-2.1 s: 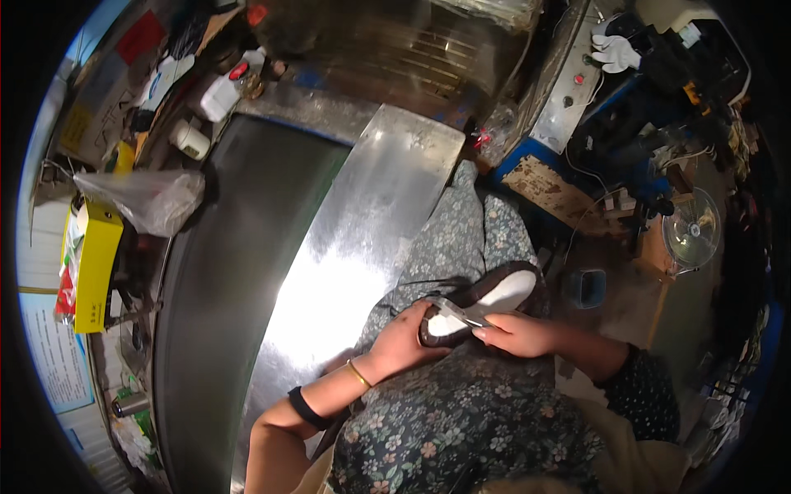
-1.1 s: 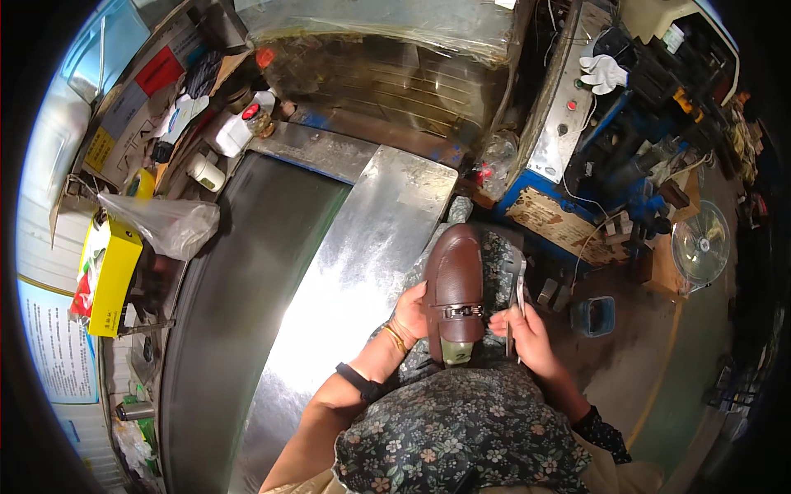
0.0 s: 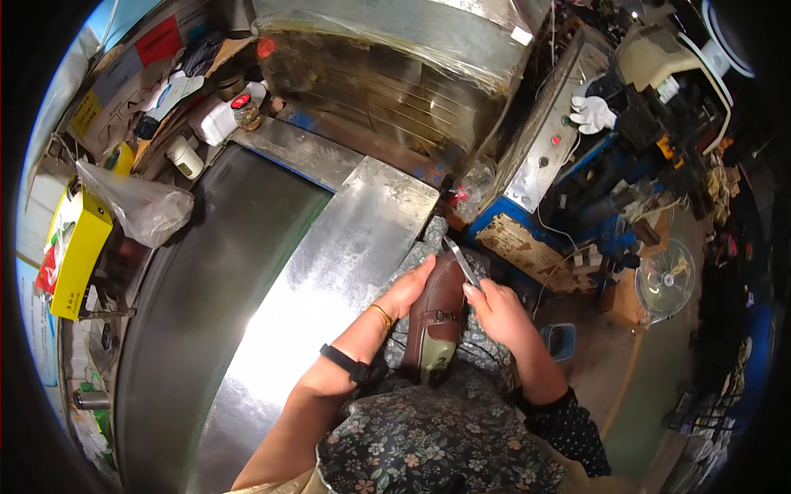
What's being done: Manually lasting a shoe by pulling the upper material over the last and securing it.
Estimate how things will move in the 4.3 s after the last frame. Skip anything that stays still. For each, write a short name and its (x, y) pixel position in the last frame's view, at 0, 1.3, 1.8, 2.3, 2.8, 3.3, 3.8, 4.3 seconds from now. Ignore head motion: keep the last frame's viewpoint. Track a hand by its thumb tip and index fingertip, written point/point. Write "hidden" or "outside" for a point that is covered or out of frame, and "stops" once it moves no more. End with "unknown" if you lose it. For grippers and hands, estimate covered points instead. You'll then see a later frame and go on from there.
brown leather loafer on a last: (436, 316) hidden (439, 318) (441, 318) (435, 319) (404, 308) (419, 311) (419, 310)
metal lasting pliers: (466, 268) (460, 281) (458, 281) (455, 292) (460, 284) (437, 279) (447, 268) (445, 267)
right hand: (471, 291)/(478, 298) (468, 297)/(474, 307) (467, 300)/(474, 307) (465, 307)/(478, 315) (462, 317)/(473, 321) (437, 298)/(443, 303) (448, 292)/(455, 300) (452, 285)/(459, 302)

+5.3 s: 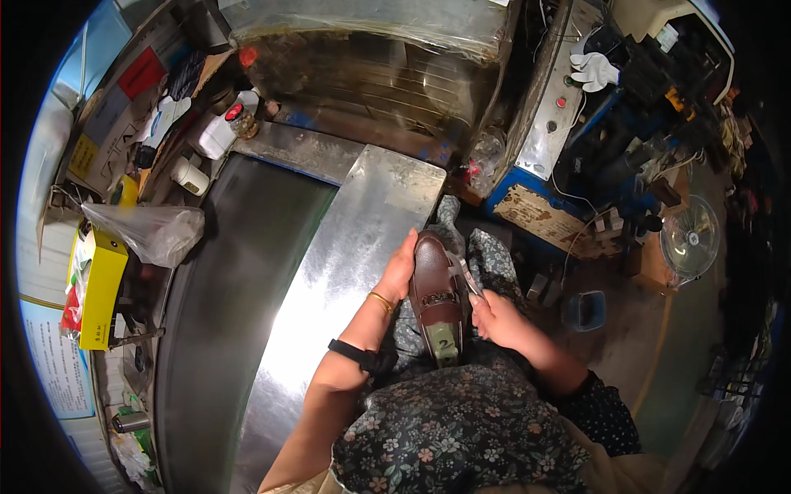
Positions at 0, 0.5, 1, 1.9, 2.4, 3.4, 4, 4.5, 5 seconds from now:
brown leather loafer on a last: (436, 298) (437, 297) (439, 298) (443, 297) (451, 302) (465, 309) stops
metal lasting pliers: (468, 278) (474, 294) (484, 295) (477, 310) (471, 313) (473, 311) (478, 308) (480, 313) (476, 319)
left hand: (413, 230)/(436, 243) (411, 229)/(432, 242) (412, 229)/(434, 240) (425, 227)/(439, 240) (444, 227)/(443, 238) (489, 261)/(464, 258) stops
right hand: (474, 300)/(476, 312) (477, 315)/(479, 332) (486, 311)/(485, 329) (488, 330)/(493, 337) (483, 337)/(498, 337) (485, 327)/(501, 326) (489, 324)/(504, 322) (493, 336)/(506, 329) (493, 336)/(508, 331)

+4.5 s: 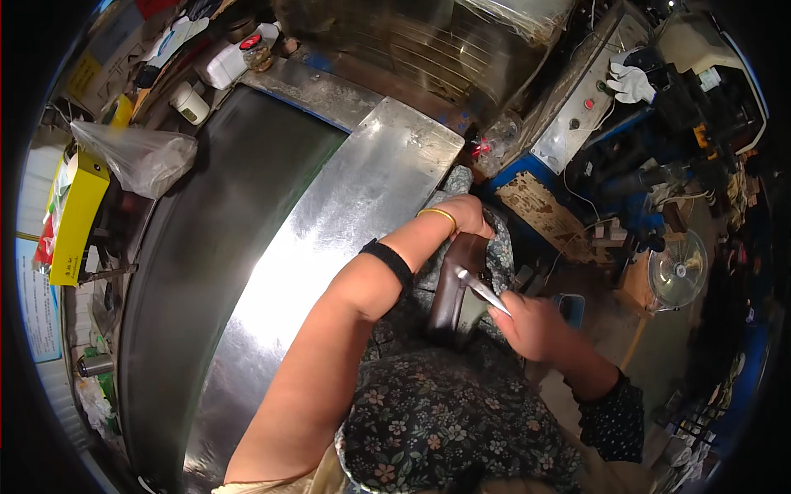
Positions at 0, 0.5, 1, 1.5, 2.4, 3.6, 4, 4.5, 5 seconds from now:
brown leather loafer on a last: (460, 284) (462, 281) (456, 273) (445, 273) stops
metal lasting pliers: (483, 291) (475, 298) (526, 284) (505, 288) (468, 295) (467, 297) (478, 303) (470, 308) (463, 306)
left hand: (493, 238)/(467, 229) (495, 239)/(471, 228) (463, 216)/(475, 213) (438, 182)/(461, 203) (430, 181)/(448, 212) (435, 185)/(455, 207) (435, 184)/(454, 207) (433, 184)/(455, 205) (428, 182)/(450, 210)
right hand: (492, 318)/(506, 313) (491, 318)/(506, 316) (513, 308)/(505, 317) (488, 329)/(482, 332) (470, 323)/(481, 323) (471, 323)/(483, 324) (475, 325)/(488, 324) (470, 332)/(479, 331) (469, 335)/(484, 336)

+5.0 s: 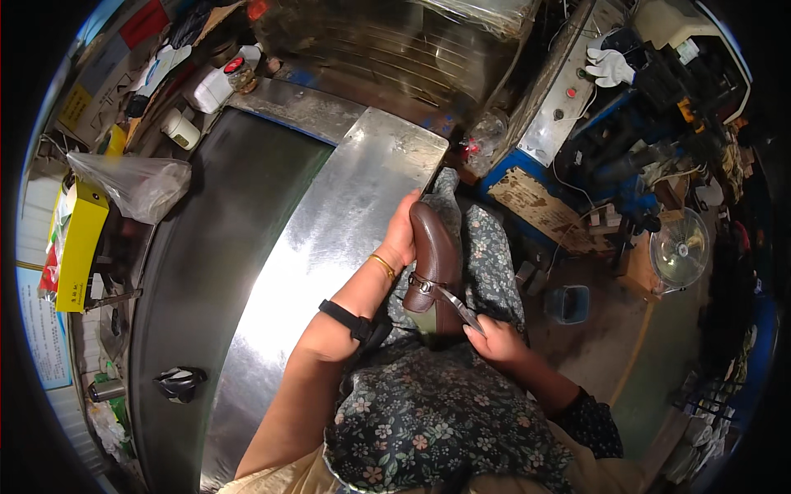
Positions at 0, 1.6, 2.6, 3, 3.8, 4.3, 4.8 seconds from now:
brown leather loafer on a last: (434, 274) (385, 274) (444, 297) (431, 275) (424, 96) (419, 91) (419, 91)
metal lasting pliers: (459, 306) (370, 201) stops
left hand: (413, 188)/(438, 213) (306, 216)/(336, 211) (434, 224)/(425, 212) (412, 227)/(414, 207) (396, 244)/(400, 238) (393, 242)/(397, 236) (363, 226)/(349, 203)
right hand: (467, 334)/(483, 334) (409, 335)/(436, 275) (434, 368)/(467, 300) (438, 356)/(462, 292) (410, 139)/(418, 119) (417, 252)/(412, 234) (454, 138)/(457, 127)

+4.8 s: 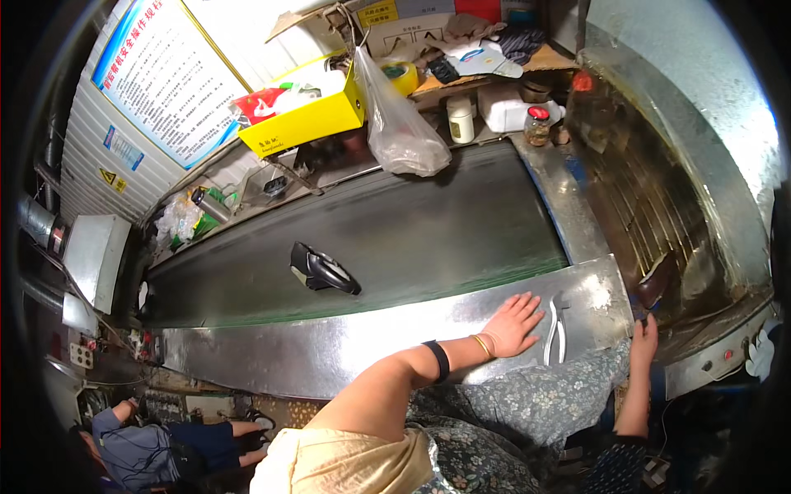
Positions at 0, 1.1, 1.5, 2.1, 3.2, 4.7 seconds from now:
black leather shoe on a last: (324, 269) (324, 269) (322, 262) (568, 378) (577, 448) (560, 439)
left hand: (535, 335)/(542, 310) (518, 320)/(522, 300) (350, 264)/(315, 266) (491, 414)/(522, 347) (586, 427)/(615, 401) (539, 403)/(541, 388)
right hand: (639, 324)/(648, 316) (587, 394)/(602, 377) (585, 391)/(604, 374) (616, 396)/(654, 367) (569, 444)/(572, 435) (543, 421)/(578, 411)

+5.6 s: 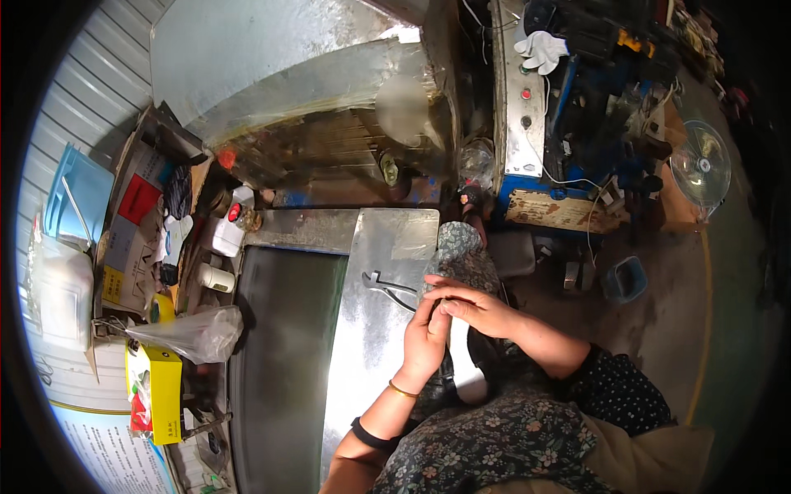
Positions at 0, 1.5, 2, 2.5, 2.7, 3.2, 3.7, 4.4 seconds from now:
brown leather loafer on a last: (392, 175) (392, 175) (388, 172) (386, 170) (386, 162) (372, 168) stops
black leather shoe on a last: (462, 348) (543, 343) (373, 189) (350, 165) stops
left hand: (446, 310)/(442, 291) (414, 291)/(404, 279) (406, 294)/(396, 280) (404, 302)/(393, 289) (410, 297)/(400, 283) (397, 302)/(388, 288) (394, 300)/(386, 286) (395, 314)/(387, 299)
right hand: (447, 307)/(428, 296) (580, 314)/(562, 312) (365, 190)/(374, 174) (385, 198)/(388, 171) (386, 186)/(385, 162) (490, 201)/(485, 198) (541, 53)/(539, 44) (545, 14)/outside

